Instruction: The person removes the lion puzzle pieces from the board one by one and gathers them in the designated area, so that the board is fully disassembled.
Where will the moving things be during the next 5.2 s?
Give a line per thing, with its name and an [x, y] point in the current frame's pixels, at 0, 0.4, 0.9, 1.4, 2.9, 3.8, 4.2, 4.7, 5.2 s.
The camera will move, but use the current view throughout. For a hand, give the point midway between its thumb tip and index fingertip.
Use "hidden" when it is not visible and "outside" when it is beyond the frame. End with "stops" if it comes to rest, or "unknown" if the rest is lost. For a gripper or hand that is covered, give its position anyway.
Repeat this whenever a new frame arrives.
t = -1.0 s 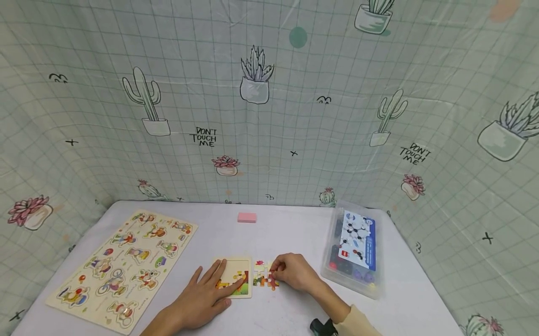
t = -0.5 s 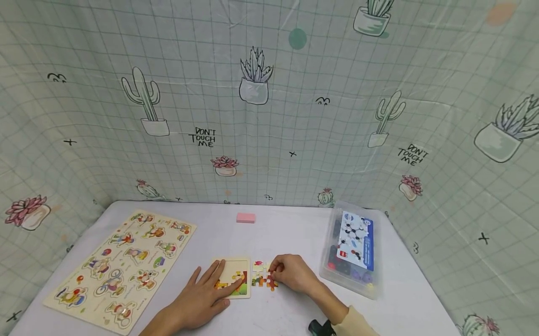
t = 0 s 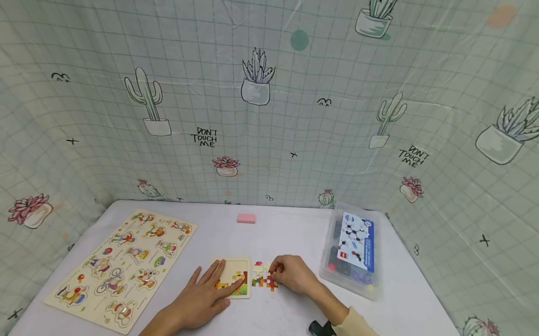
yellow and brown edge puzzle piece: [242, 275] [242, 275] [242, 275] [242, 275] [239, 277] [275, 275] [285, 281] stops
right hand: [274, 273] [274, 273] [274, 273] [274, 273] [243, 271] [281, 270] [288, 276] stops

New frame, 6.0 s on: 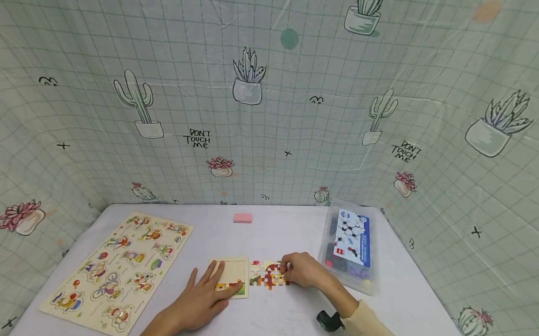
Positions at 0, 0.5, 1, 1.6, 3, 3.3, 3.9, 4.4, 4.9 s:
right hand: [285, 274] [285, 276] [284, 272] [250, 274] [223, 278] [223, 279] [221, 280] [219, 281] [223, 277]

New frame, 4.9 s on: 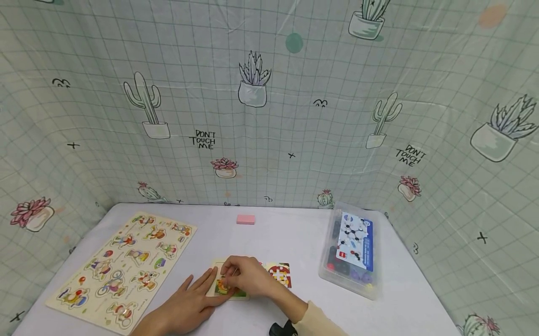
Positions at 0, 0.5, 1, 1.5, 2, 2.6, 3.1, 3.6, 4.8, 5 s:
orange and green corner puzzle piece: [223, 285] [250, 284] [257, 295] stops
right hand: [226, 277] [254, 275] [259, 287] [260, 288] [259, 289] [260, 288] [256, 276] [235, 280] [230, 284] [229, 283]

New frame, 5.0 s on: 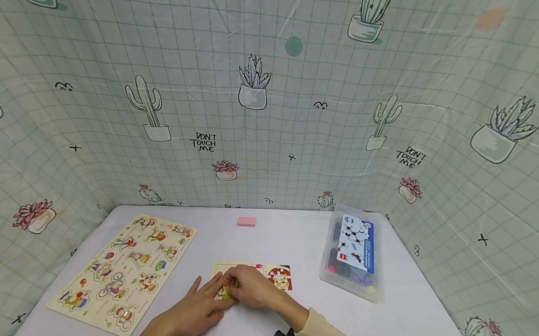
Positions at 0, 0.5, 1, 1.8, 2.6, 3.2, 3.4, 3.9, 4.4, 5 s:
green and orange edge puzzle piece: [226, 292] [235, 288] [265, 291] [272, 299] stops
left hand: [235, 306] [236, 303] [236, 303] [236, 303] [236, 303] [236, 302] [236, 303] [237, 298] [234, 295] [235, 292]
right hand: [230, 285] [236, 277] [267, 283] [275, 294] [274, 294] [273, 294] [268, 289] [246, 288] [243, 290] [245, 284]

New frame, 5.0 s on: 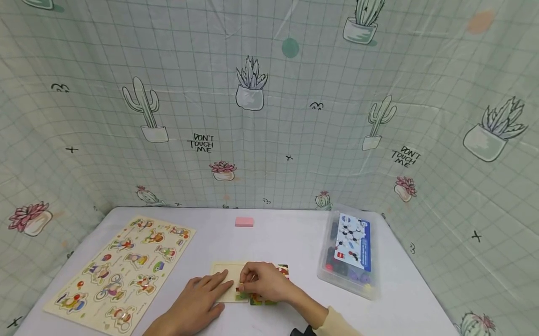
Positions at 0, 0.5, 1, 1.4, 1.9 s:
green grass corner puzzle piece: [242, 292] [286, 295] stops
right hand: [243, 284] [284, 284] [286, 288] stops

